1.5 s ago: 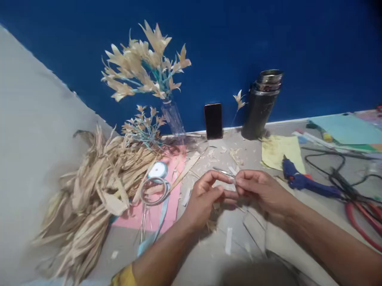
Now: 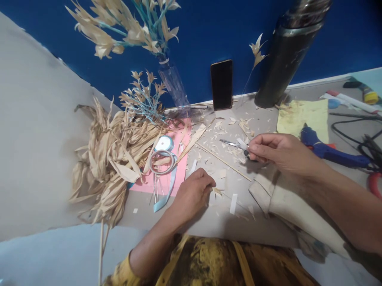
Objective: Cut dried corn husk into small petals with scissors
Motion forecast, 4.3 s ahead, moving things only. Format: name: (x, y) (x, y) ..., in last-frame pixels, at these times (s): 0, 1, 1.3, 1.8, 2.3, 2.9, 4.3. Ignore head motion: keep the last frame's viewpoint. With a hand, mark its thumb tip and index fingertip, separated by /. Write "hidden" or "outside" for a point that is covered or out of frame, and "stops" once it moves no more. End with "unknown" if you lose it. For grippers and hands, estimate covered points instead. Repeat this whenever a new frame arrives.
small corn husk flower: (217, 192) (219, 150) (221, 156) (223, 156) (227, 157) (231, 158) (235, 149)
left hand: (208, 187)/(216, 190) (224, 159)/(217, 157) (227, 163)/(219, 161) (228, 161)/(222, 159) (230, 163)/(225, 163) (232, 164)/(224, 165) (233, 173)/(238, 151)
right hand: (246, 146)/(249, 153) (238, 156)/(238, 164) (237, 156)/(237, 163) (235, 160)/(233, 165) (234, 164)/(235, 169) (234, 163)/(236, 171) (235, 158)/(234, 156)

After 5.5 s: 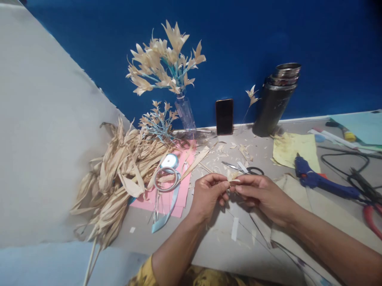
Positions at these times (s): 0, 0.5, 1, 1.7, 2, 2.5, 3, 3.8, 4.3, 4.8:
small corn husk flower: (232, 178) (232, 180) (229, 182) (237, 197) (230, 193) (216, 183) (229, 189) (229, 184) (232, 179) (238, 184)
left hand: (232, 182)/(226, 181) (232, 184)/(224, 185) (233, 189)/(222, 186) (240, 199)/(227, 191) (237, 190)/(226, 179) (231, 187)/(225, 186) (242, 198)/(223, 200) (235, 190)/(232, 190) (237, 192)/(238, 184) (240, 191)/(234, 181)
right hand: (233, 187)/(231, 189) (234, 193)/(228, 192) (234, 197)/(229, 197) (237, 210)/(221, 195) (237, 206)/(221, 184) (235, 182)/(231, 180) (234, 192)/(232, 191) (233, 188)/(234, 186) (236, 182)/(237, 183) (235, 186)/(237, 188)

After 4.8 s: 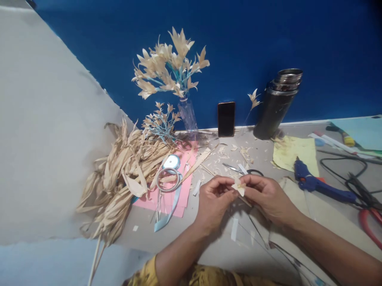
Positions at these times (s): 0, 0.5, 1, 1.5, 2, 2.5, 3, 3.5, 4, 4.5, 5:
small corn husk flower: (239, 187) (236, 181) (237, 184) (242, 188) (239, 190) (244, 193) (241, 189) (237, 182) (238, 186) (233, 178) (237, 184)
left hand: (240, 193)/(235, 184) (243, 187)/(240, 186) (232, 186)/(234, 185) (238, 188)/(238, 189) (240, 190)/(239, 189) (241, 193)/(242, 197) (236, 188)/(237, 190) (234, 183)/(233, 184) (231, 186)/(233, 189) (237, 184)/(233, 185) (236, 186)/(238, 190)
right hand: (236, 189)/(238, 190) (238, 185)/(238, 188) (243, 180)/(241, 178) (243, 184)/(240, 180) (245, 186)/(240, 190) (245, 190)/(247, 195) (242, 181)/(244, 186) (236, 187)/(240, 199) (235, 190)/(242, 197) (240, 185)/(242, 190) (242, 181)/(242, 185)

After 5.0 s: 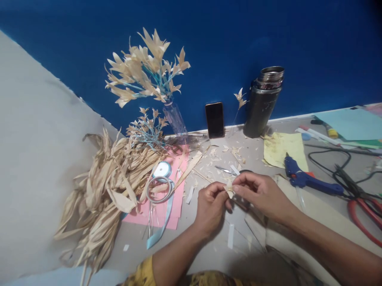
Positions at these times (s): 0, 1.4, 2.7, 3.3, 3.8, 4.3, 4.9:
small corn husk flower: (230, 189) (232, 183) (199, 179) (198, 189) (198, 191) (204, 200) (220, 233)
left hand: (229, 192)/(231, 196) (224, 184)/(224, 180) (208, 186)/(200, 191) (206, 193)/(205, 200) (210, 196)/(207, 195) (210, 201)/(201, 205) (233, 236)/(224, 233)
right hand: (234, 186)/(235, 190) (236, 184)/(241, 190) (273, 150)/(273, 155) (320, 126)/(311, 136) (365, 117)/(349, 126) outside (243, 191)/(248, 195)

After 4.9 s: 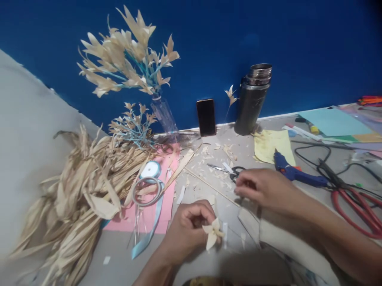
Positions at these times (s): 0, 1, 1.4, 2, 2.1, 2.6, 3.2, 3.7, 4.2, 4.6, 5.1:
small corn husk flower: (213, 233) (184, 194) (192, 194) (200, 190) (200, 190) (198, 188) (199, 188) (199, 188) (201, 190) (203, 193) (207, 197)
left hand: (227, 235)/(217, 232) (193, 201)/(189, 203) (202, 200)/(198, 198) (213, 198)/(208, 197) (208, 195)/(207, 197) (203, 192)/(206, 194) (206, 193)/(207, 195) (207, 193)/(208, 195) (209, 195)/(207, 199) (210, 196)/(209, 202) (212, 198)/(211, 202)
right hand: (236, 187)/(241, 191) (228, 221)/(221, 217) (223, 210)/(215, 204) (218, 206)/(221, 214) (219, 204)/(221, 211) (216, 205)/(217, 213) (218, 207)/(221, 216) (218, 208)/(220, 215) (217, 206)/(221, 217) (215, 207)/(221, 217) (215, 208)/(220, 217)

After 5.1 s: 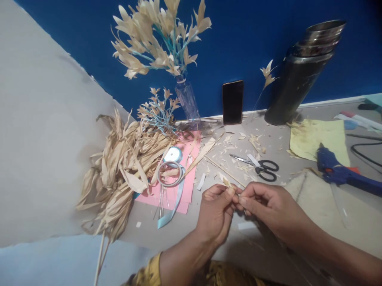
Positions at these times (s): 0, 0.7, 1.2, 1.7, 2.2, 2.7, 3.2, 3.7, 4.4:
small corn husk flower: (230, 188) (233, 188) (238, 195) (239, 197) (241, 199) (227, 187) (231, 184) (242, 187) (254, 179)
left hand: (237, 189)/(235, 193) (240, 193)/(239, 199) (243, 211)/(241, 206) (241, 202)/(246, 207) (240, 202)/(246, 208) (235, 195)/(233, 205) (236, 194)/(230, 202) (254, 198)/(250, 198) (251, 189)/(259, 194)
right hand: (239, 199)/(243, 209) (239, 199)/(241, 203) (241, 202)/(246, 209) (243, 201)/(250, 211) (240, 203)/(248, 211) (238, 207)/(244, 209) (239, 207)/(242, 212) (247, 202)/(249, 210) (251, 191)/(254, 202)

